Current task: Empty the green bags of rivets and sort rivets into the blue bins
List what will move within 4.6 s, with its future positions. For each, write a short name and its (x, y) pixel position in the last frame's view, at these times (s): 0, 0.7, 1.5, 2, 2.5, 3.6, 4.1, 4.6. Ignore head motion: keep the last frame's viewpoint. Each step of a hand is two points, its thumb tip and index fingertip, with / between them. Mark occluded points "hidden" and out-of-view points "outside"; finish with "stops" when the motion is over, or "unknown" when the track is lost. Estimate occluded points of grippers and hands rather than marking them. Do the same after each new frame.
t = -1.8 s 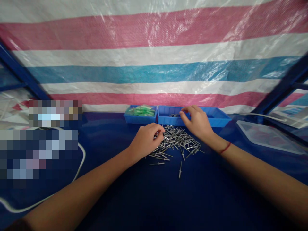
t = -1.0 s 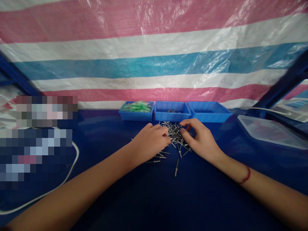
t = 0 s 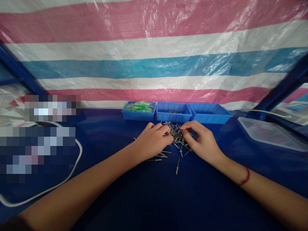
left hand: (169, 141)/(168, 142) (170, 141)/(168, 143) (175, 136)/(174, 137) (175, 140)/(174, 137) (173, 138)/(173, 136) (159, 138)/(162, 140) (164, 140)/(165, 141) (168, 143)/(164, 142)
right hand: (184, 131)/(181, 130) (184, 132)/(181, 132) (177, 139)/(177, 139) (178, 138)/(177, 138) (179, 138)/(177, 137) (181, 125)/(179, 123) (179, 133)/(176, 132) (179, 136)/(175, 134)

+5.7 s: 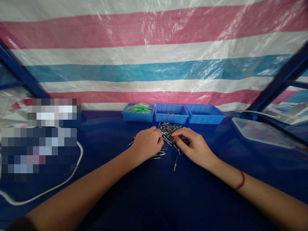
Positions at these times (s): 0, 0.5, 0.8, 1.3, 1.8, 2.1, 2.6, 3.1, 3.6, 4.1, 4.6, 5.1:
silver blind rivet: hidden hidden hidden hidden (172, 132) (176, 133) (176, 134) (176, 121) (176, 113) hidden hidden hidden
left hand: (161, 138)/(160, 139) (161, 138)/(160, 139) (162, 138)/(160, 140) (162, 132)/(161, 135) (171, 133)/(171, 132) (174, 137)/(175, 135) (174, 136)/(174, 137) (170, 129)/(169, 126) (153, 132)/(156, 131) (155, 140)/(159, 140) (170, 137)/(167, 139) (168, 138)/(165, 140)
right hand: (176, 138)/(172, 137) (176, 138)/(171, 137) (175, 138)/(171, 136) (176, 138)/(171, 135) (175, 136)/(174, 136) (179, 136)/(175, 133) (180, 136)/(175, 133) (180, 126)/(176, 130) (178, 114)/(177, 115) (183, 132)/(178, 131) stops

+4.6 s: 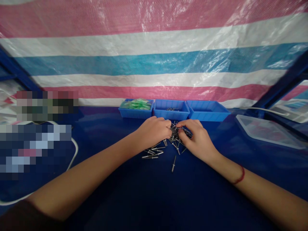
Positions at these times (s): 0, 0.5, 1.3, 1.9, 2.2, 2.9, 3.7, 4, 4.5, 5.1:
silver blind rivet: hidden hidden (170, 135) (171, 132) (177, 105) hidden hidden hidden hidden hidden
left hand: (169, 135)/(166, 137) (167, 136)/(164, 138) (170, 138)/(169, 137) (170, 135)/(168, 135) (160, 128)/(162, 123) (164, 138)/(167, 133) (161, 135)/(164, 131) (161, 136)/(167, 134) (166, 133)/(165, 133) (169, 129)/(173, 129)
right hand: (181, 130)/(177, 129) (181, 130)/(177, 129) (174, 138)/(172, 136) (173, 137)/(169, 137) (179, 108)/(176, 110) (171, 137)/(170, 125) (174, 135)/(172, 129) (174, 135)/(172, 129) (174, 135)/(172, 130) (171, 135)/(170, 133)

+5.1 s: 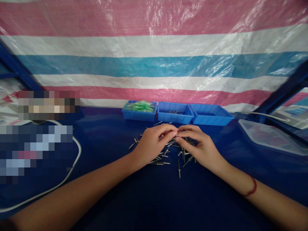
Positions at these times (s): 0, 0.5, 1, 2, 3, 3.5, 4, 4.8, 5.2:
silver blind rivet: hidden hidden hidden hidden hidden (173, 131) (176, 133) (177, 111) hidden
left hand: (175, 134)/(179, 133) (176, 140)/(177, 140) (175, 137)/(175, 138) (167, 141)/(168, 139) (173, 136)/(171, 138) (172, 134)/(174, 130) (175, 135)/(176, 136) (166, 125)/(171, 123) (168, 141)/(171, 141)
right hand: (177, 139)/(175, 137) (180, 140)/(177, 137) (179, 139)/(176, 137) (186, 126)/(182, 124) (182, 131)/(178, 130) (178, 138)/(176, 138) (177, 137)/(174, 138) (180, 111)/(182, 112) (183, 118)/(183, 114)

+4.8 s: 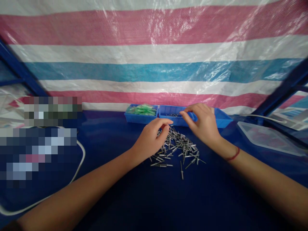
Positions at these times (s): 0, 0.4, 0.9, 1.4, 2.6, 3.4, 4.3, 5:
silver blind rivet: hidden hidden hidden (175, 136) (177, 136) (189, 106) hidden hidden
left hand: (168, 128)/(173, 125) (171, 143)/(173, 143) (169, 143)/(169, 145) (173, 137)/(172, 137) (176, 139)/(175, 139) (165, 130)/(169, 126) (169, 140)/(168, 139) (174, 139)/(176, 140)
right hand: (182, 114)/(184, 115) (184, 121)/(184, 117) (185, 133)/(182, 127) (180, 139)/(177, 136) (181, 139)/(178, 137) (190, 109)/(188, 110) (187, 133)/(184, 131) (188, 135)/(185, 136)

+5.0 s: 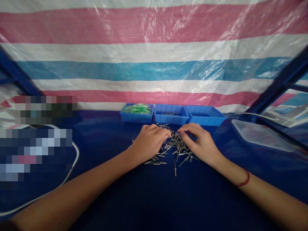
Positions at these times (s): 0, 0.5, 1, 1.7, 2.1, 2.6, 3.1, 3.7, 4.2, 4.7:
silver blind rivet: hidden (175, 134) (174, 136) (174, 107) hidden hidden hidden hidden hidden hidden
silver blind rivet: hidden hidden hidden hidden hidden hidden (172, 138) (175, 134) (178, 112) hidden
left hand: (167, 137)/(170, 138) (175, 144)/(174, 136) (172, 140)/(172, 140) (165, 135)/(169, 127) (171, 142)/(171, 141) (169, 142)/(168, 144) (172, 141)/(170, 141) (170, 138)/(170, 138) (169, 140)/(173, 138) (171, 140)/(169, 141)
right hand: (181, 133)/(178, 134) (178, 138)/(177, 139) (178, 139)/(173, 137) (176, 108)/(175, 110) (185, 128)/(182, 126) (184, 130)/(180, 129) (175, 139)/(174, 139) (177, 136)/(176, 138) (180, 110)/(180, 111) (182, 130)/(179, 127)

